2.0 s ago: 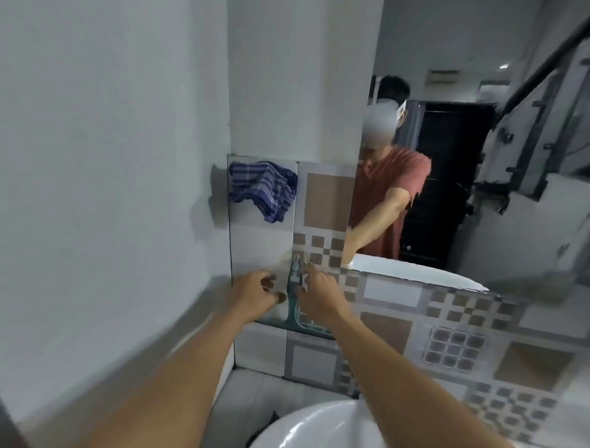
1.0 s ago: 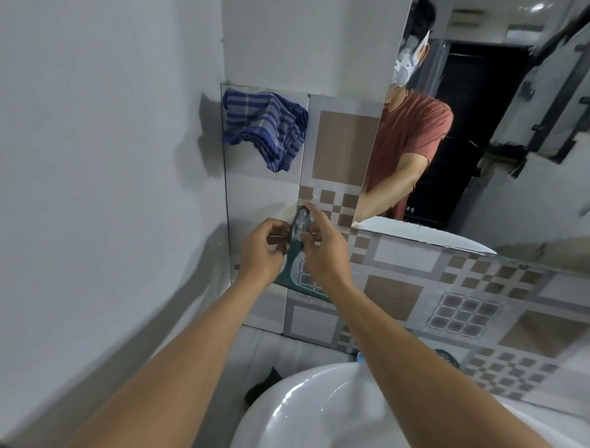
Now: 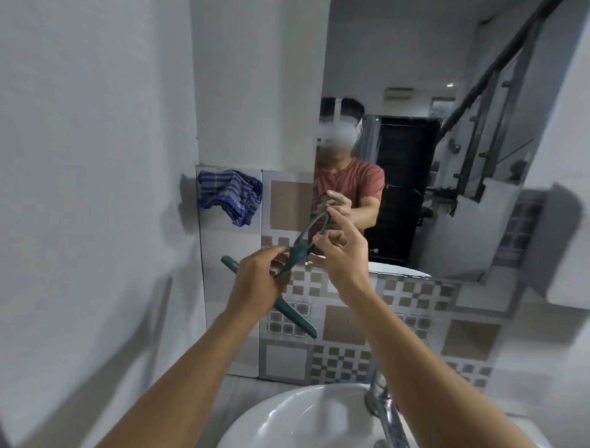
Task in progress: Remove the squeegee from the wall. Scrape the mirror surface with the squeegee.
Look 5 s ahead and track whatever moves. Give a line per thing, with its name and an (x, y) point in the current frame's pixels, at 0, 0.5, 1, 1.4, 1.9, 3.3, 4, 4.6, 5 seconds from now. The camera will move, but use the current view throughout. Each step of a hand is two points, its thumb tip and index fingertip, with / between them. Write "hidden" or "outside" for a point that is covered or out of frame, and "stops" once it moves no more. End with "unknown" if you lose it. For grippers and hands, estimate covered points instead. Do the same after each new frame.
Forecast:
teal squeegee: (289, 264) (335, 227) (389, 110) (378, 48) (369, 17) (513, 5) outside (539, 43) (531, 49)
left hand: (291, 272)/(290, 247) (328, 232)/(349, 212) (382, 136)/(387, 120) (364, 191)/(365, 147) (357, 192)/(368, 140) (353, 200)/(361, 148) (352, 203)/(360, 150) (344, 201)/(359, 149) (344, 199)/(358, 151)
right hand: (317, 237)/(328, 210) (384, 225)/(376, 196) (418, 128)/(422, 100) (418, 56)/(413, 34) (407, 22)/outside (542, 37)/(547, 4) (588, 23)/outside (535, 80)/(543, 62) (510, 102)/(540, 51)

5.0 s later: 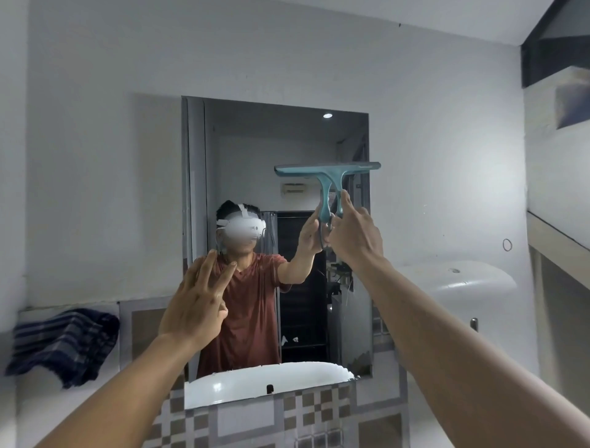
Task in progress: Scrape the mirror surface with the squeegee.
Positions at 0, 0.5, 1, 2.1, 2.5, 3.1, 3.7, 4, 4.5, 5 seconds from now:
teal squeegee: (337, 185) (328, 203) (300, 219) (237, 225) (243, 229) (263, 241) (278, 234) (287, 232) (317, 229) (347, 242)
left hand: (220, 318)/(227, 266) (220, 322)/(223, 272) (218, 332)/(219, 278) (215, 335)/(215, 290) (213, 336)/(216, 292) (216, 334)/(216, 290) (215, 274)/(213, 247) (223, 236)/(221, 198) (227, 237)/(229, 194) (226, 240)/(229, 197)
right hand: (337, 219)/(344, 185) (319, 232)/(334, 208) (269, 238)/(300, 228) (230, 260)/(246, 228) (251, 269)/(255, 233) (298, 269)/(282, 239) (314, 249)/(299, 226) (325, 243)/(306, 220) (355, 246)/(337, 221) (365, 276)/(360, 247)

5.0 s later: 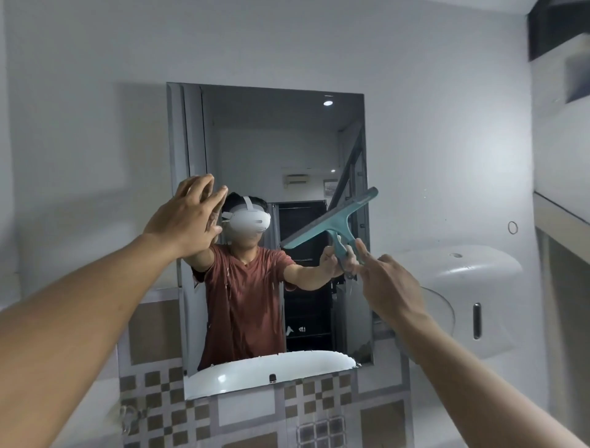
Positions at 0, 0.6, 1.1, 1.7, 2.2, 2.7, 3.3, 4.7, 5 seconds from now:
teal squeegee: (343, 229) (335, 253) (288, 277) (240, 292) (238, 296) (264, 303) (310, 297) (337, 332) (335, 348)
left hand: (219, 231)/(221, 187) (217, 232)/(219, 189) (208, 208)/(212, 176) (205, 208)/(210, 175) (204, 213)/(208, 187) (211, 251)/(208, 213) (224, 262)/(219, 219) (213, 263)/(218, 222) (214, 263)/(217, 220)
right hand: (363, 263)/(357, 234) (326, 284)/(342, 252) (253, 300)/(290, 275) (209, 335)/(244, 295) (242, 344)/(244, 303) (300, 331)/(277, 301) (355, 321)/(326, 291) (340, 378)/(349, 338) (333, 395)/(345, 355)

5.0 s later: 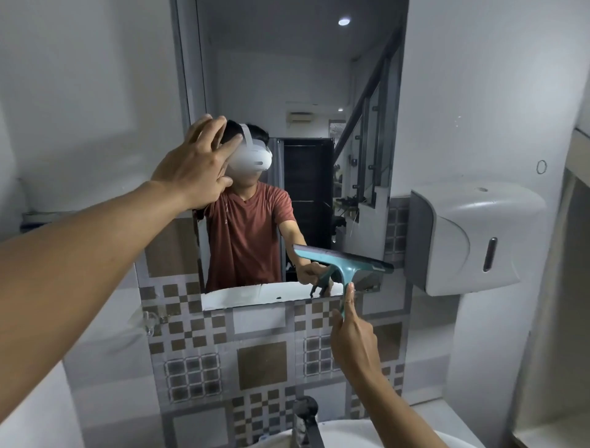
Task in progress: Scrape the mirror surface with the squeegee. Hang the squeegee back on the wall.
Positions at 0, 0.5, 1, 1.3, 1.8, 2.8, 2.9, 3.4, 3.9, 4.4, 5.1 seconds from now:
teal squeegee: (348, 272) (338, 288) (320, 291) (289, 293) (250, 304) (260, 334) (263, 338) (281, 329) (260, 324) (203, 361) (127, 378)
left hand: (228, 182)/(231, 134) (229, 185)/(232, 134) (228, 185)/(232, 134) (228, 184)/(231, 133) (228, 184)/(233, 133) (234, 198)/(234, 148) (232, 198)/(234, 150) (264, 294)/(278, 264) (269, 320)/(278, 311) (219, 338)/(224, 327) (138, 335)/(137, 296)
right hand: (342, 313)/(356, 279) (315, 316)/(338, 286) (288, 305)/(322, 288) (260, 317)/(295, 291) (218, 344)/(251, 305) (261, 382)/(273, 333) (264, 376)/(271, 361) (294, 360)/(300, 347) (287, 347)/(295, 333) (232, 301)/(248, 275) (155, 313)/(147, 289)

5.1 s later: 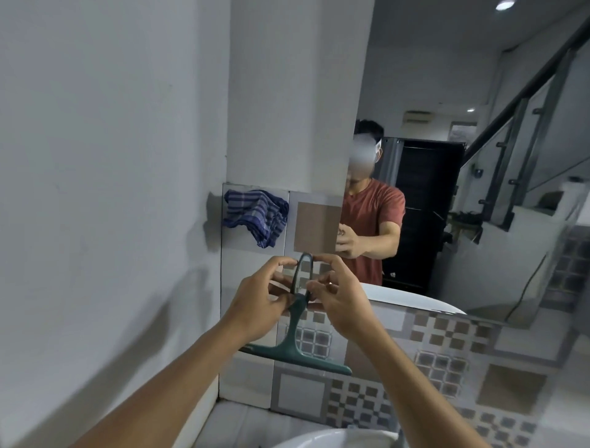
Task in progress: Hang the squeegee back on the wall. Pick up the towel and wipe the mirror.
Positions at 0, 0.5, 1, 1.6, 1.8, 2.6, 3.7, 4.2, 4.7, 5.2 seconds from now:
teal squeegee: (293, 328) (274, 321) (274, 317) (281, 312) (283, 317) (280, 328) (286, 307) stops
blue plaid towel: (257, 214) (257, 214) (257, 214) (257, 214) (257, 214) (257, 214) (263, 212) (268, 210) (317, 192) (403, 162)
left hand: (293, 296)/(298, 265) (272, 298)/(275, 263) (271, 293)/(277, 255) (276, 294)/(283, 258) (278, 301)/(285, 264) (276, 317)/(283, 280) (247, 188)/(251, 195) (256, 194)/(265, 182) (315, 161)/(319, 157) (388, 133)/(389, 133)
right hand: (308, 282)/(310, 261) (292, 295)/(287, 261) (287, 291)/(284, 259) (296, 294)/(292, 259) (297, 300)/(294, 265) (293, 314)/(293, 282) (284, 202)/(280, 209) (288, 181)/(283, 183) (318, 183)/(336, 162) (423, 135)/(434, 126)

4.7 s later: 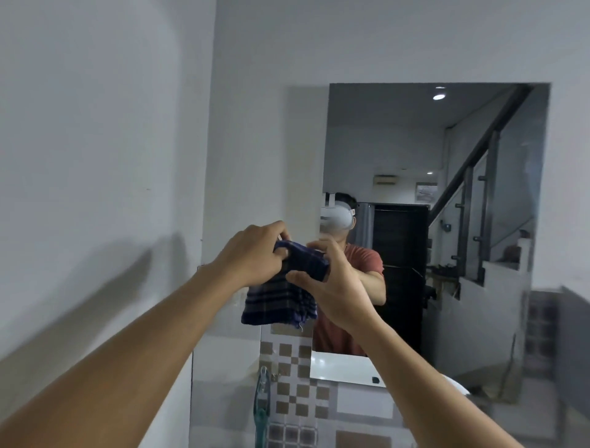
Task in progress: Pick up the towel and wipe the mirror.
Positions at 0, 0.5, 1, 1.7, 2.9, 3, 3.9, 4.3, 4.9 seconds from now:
blue plaid towel: (284, 288) (345, 261) (380, 205) (370, 132) (367, 108) (381, 108) (500, 116) (505, 158) (501, 166)
left hand: (285, 247)/(289, 244) (348, 221)/(350, 221) (407, 165)/(404, 172) (371, 245)/(361, 207) (369, 231)/(361, 196) (370, 232)/(361, 196) (367, 233)/(359, 197) (367, 232)/(356, 199) (371, 268)/(356, 227)
right hand: (288, 271)/(305, 247) (378, 223)/(387, 216) (367, 204)/(417, 173) (378, 130)/(398, 95) (368, 108)/(378, 81) (384, 107)/(395, 81) (511, 106)/(521, 89) (513, 157)/(527, 139) (503, 162)/(528, 140)

